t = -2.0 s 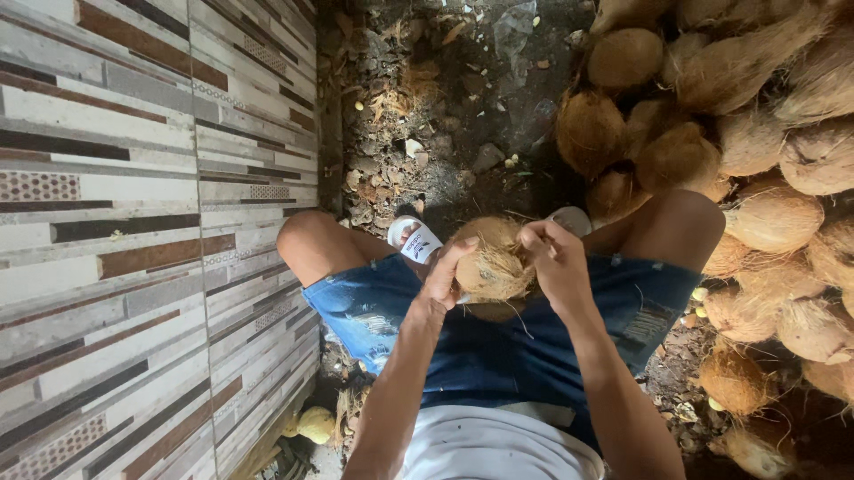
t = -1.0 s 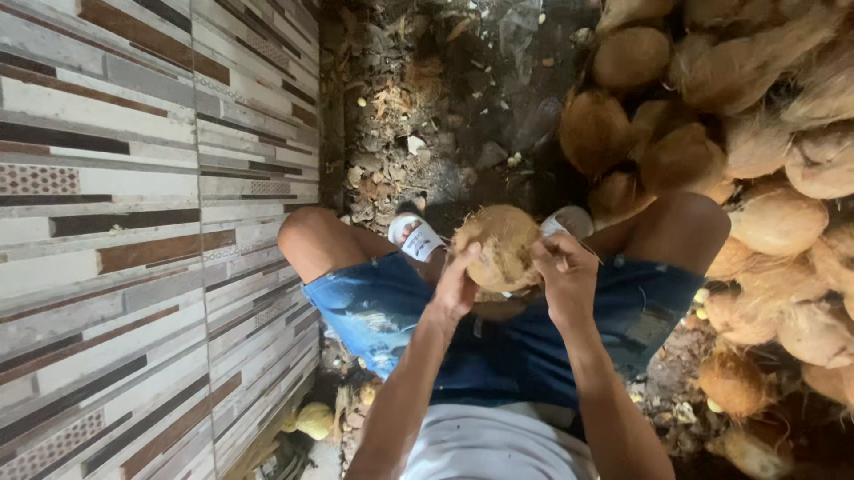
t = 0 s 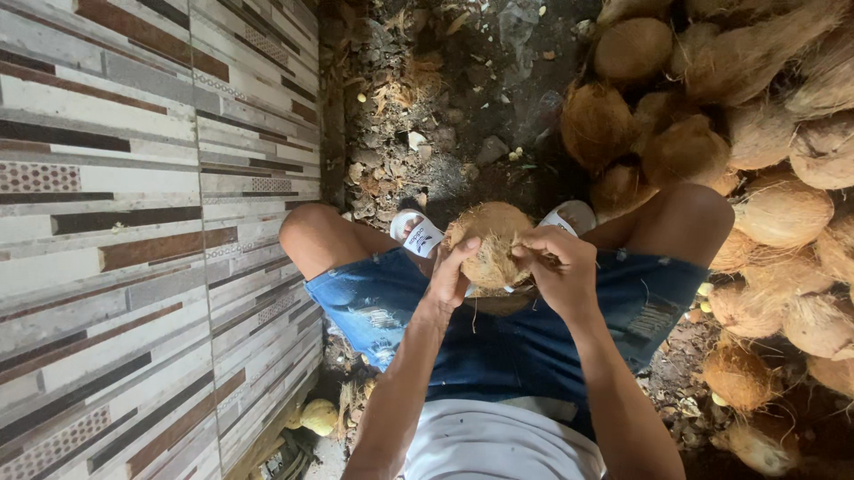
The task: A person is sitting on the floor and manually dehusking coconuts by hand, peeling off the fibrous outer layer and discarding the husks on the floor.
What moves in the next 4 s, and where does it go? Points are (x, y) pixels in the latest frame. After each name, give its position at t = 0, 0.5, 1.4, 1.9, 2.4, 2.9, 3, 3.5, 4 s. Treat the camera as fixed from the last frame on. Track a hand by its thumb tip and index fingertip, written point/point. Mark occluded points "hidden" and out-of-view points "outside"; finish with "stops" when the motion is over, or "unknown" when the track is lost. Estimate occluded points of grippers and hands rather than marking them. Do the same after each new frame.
tuft of coconut husk fibres: hidden hidden hidden (536, 242) (556, 232) (571, 231) (556, 245) (531, 262) (547, 255)
left hand: (482, 236)/(474, 220) (473, 241)/(472, 219) (473, 242)/(472, 226) (476, 239)/(470, 217) (464, 241)/(465, 223) (470, 231)/(467, 213) (475, 233)/(468, 213) (475, 226)/(471, 217) (455, 217)/(468, 220)
right hand: (516, 242)/(518, 240) (528, 229)/(522, 241) (530, 232)/(522, 242) (517, 232)/(541, 253) (539, 229)/(531, 239) (551, 221)/(562, 209) (531, 231)/(531, 227) (503, 254)/(511, 234) (509, 239)/(523, 224)

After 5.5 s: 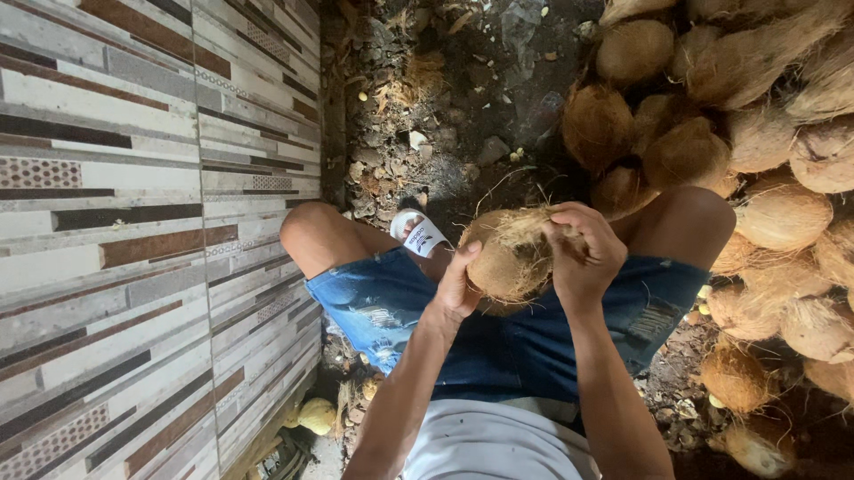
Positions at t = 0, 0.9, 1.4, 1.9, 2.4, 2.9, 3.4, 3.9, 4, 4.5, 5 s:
brown fibrous coconut: (506, 255) (505, 254) (500, 253) (506, 258) (498, 250) (494, 249) (494, 253) (486, 243) (487, 247) (504, 246) (493, 244)
left hand: (481, 239)/(496, 232) (478, 232)/(497, 232) (474, 235)/(490, 231) (472, 235)/(501, 236) (466, 235)/(484, 227) (470, 236)/(470, 218) (463, 241)/(476, 229) (462, 251)/(453, 219) (460, 247)/(459, 219) (453, 238)/(489, 225) (478, 248)/(470, 218)
right hand: (539, 221)/(550, 219) (546, 205)/(548, 212) (536, 215)/(550, 208) (546, 222)/(549, 226) (554, 213)/(558, 199) (535, 222)/(548, 208) (533, 221)/(542, 223) (530, 229)/(530, 210) (526, 227)/(523, 211) (537, 220)/(535, 233) (511, 228)/(516, 232)

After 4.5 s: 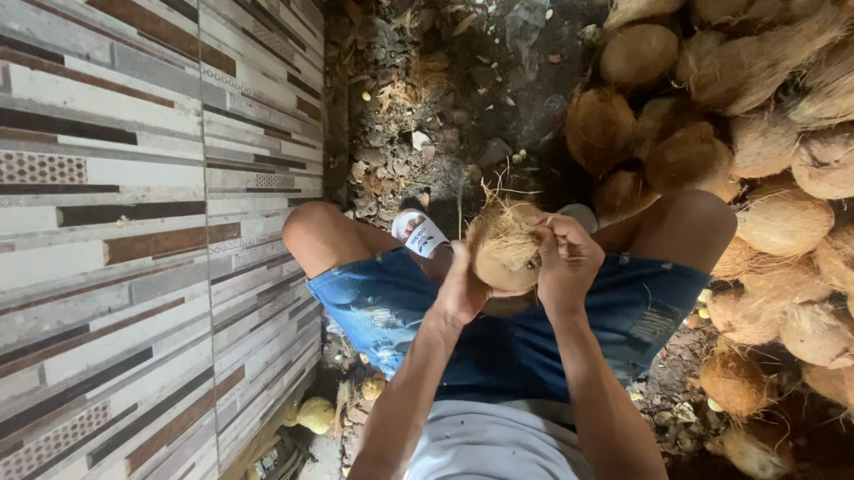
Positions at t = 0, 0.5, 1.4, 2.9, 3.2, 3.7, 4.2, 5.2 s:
brown fibrous coconut: (507, 247) (496, 245) (498, 247) (503, 257) (497, 266) (500, 268) (501, 267) (505, 273)
left hand: (456, 238)/(491, 226) (480, 249)/(473, 219) (481, 247)/(476, 229) (482, 252)/(479, 233) (491, 253)/(486, 226) (492, 257)/(486, 236) (491, 256)/(493, 242) (486, 250)/(498, 249)
right hand: (541, 221)/(538, 234) (515, 229)/(520, 233) (544, 206)/(531, 224) (542, 251)/(521, 224) (527, 275)/(502, 272) (511, 263)/(508, 263) (537, 224)/(532, 225) (526, 247)/(516, 252)

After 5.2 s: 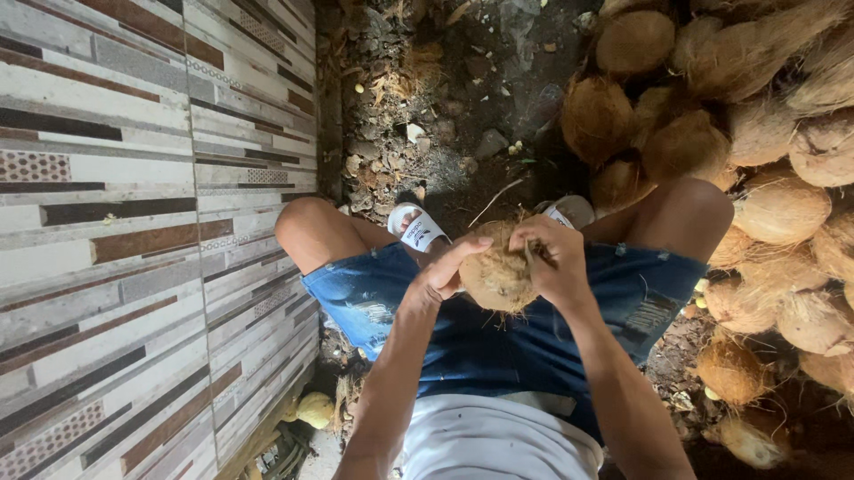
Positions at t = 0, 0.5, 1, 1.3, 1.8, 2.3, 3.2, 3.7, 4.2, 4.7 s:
brown fibrous coconut: (500, 265) (506, 262) (502, 253) (506, 242) (497, 235) (492, 231) (484, 247) (491, 259) (488, 255) (493, 251)
tuft of coconut husk fibres: hidden hidden (541, 252) (545, 255) (544, 233) (549, 227) (537, 240) (544, 242) (539, 241) (540, 227)
left hand: (481, 243)/(494, 241) (487, 238)/(502, 241) (484, 223)/(502, 236) (481, 220)/(499, 234) (479, 209)/(482, 220) (483, 202)/(465, 210) (461, 221)/(479, 222) (472, 224)/(492, 231) (466, 221)/(483, 227) (469, 220)/(492, 229)
right hand: (521, 239)/(511, 244) (541, 214)/(532, 228) (507, 244)/(519, 227) (523, 228)/(528, 231) (513, 214)/(529, 223) (522, 208)/(535, 213) (505, 244)/(511, 232) (514, 248)/(512, 242) (506, 240)/(514, 241) (516, 211)/(516, 222)

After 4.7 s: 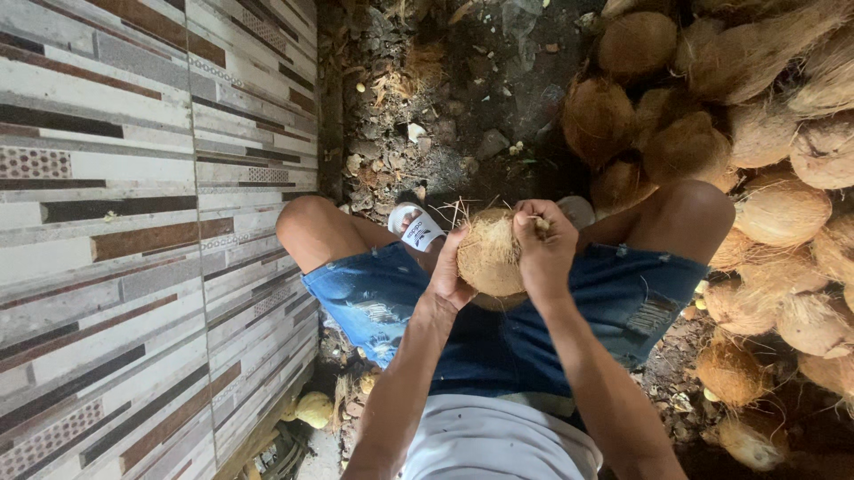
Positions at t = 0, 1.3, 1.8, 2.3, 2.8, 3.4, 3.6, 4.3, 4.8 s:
brown fibrous coconut: (494, 252) (481, 241) (488, 250) (479, 238) (482, 242) (477, 235) (481, 239) stops
tuft of coconut husk fibres: (542, 228) (540, 232) hidden hidden hidden (534, 224) (537, 224) (553, 210) (547, 233)
left hand: (470, 221)/(493, 229) (452, 215)/(467, 218) (461, 218)/(482, 223) (454, 219)/(457, 210) (454, 224)/(454, 215) (448, 219)/(453, 207) (453, 220)/(459, 208) (443, 219)/(462, 214) (451, 222)/(458, 214)
right hand: (517, 212)/(517, 223) (519, 218)/(512, 205) (523, 219)/(508, 222) (513, 217)/(507, 226) (527, 214)/(516, 226) (512, 227)/(506, 211) (523, 216)/(515, 225) (542, 210)/(540, 203) (526, 217)/(522, 202)

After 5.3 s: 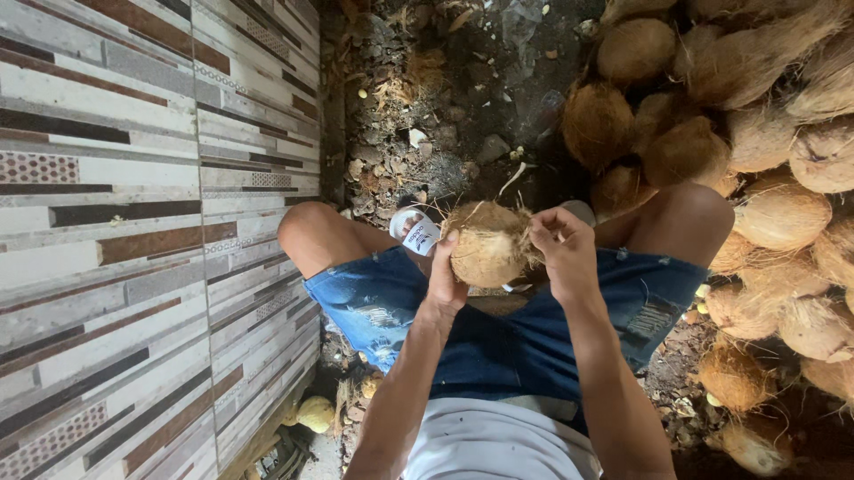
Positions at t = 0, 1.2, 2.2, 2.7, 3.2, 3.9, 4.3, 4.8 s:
tuft of coconut husk fibres: (546, 235) (548, 235) (583, 214) (541, 239) (541, 237) (540, 232) (537, 232) (552, 232)
left hand: (455, 227)/(466, 218) (460, 227)/(477, 222) (463, 229)/(477, 228) (464, 218)/(479, 217) (466, 218)/(484, 221) (467, 220)/(473, 222) (468, 216)/(478, 223) (463, 220)/(486, 224)
right hand: (532, 222)/(528, 234) (521, 224)/(518, 218) (612, 209)/(600, 199) (514, 238)/(522, 215) (512, 238)/(522, 230) (508, 231)/(523, 217) (508, 219)/(525, 213) (538, 218)/(537, 234)

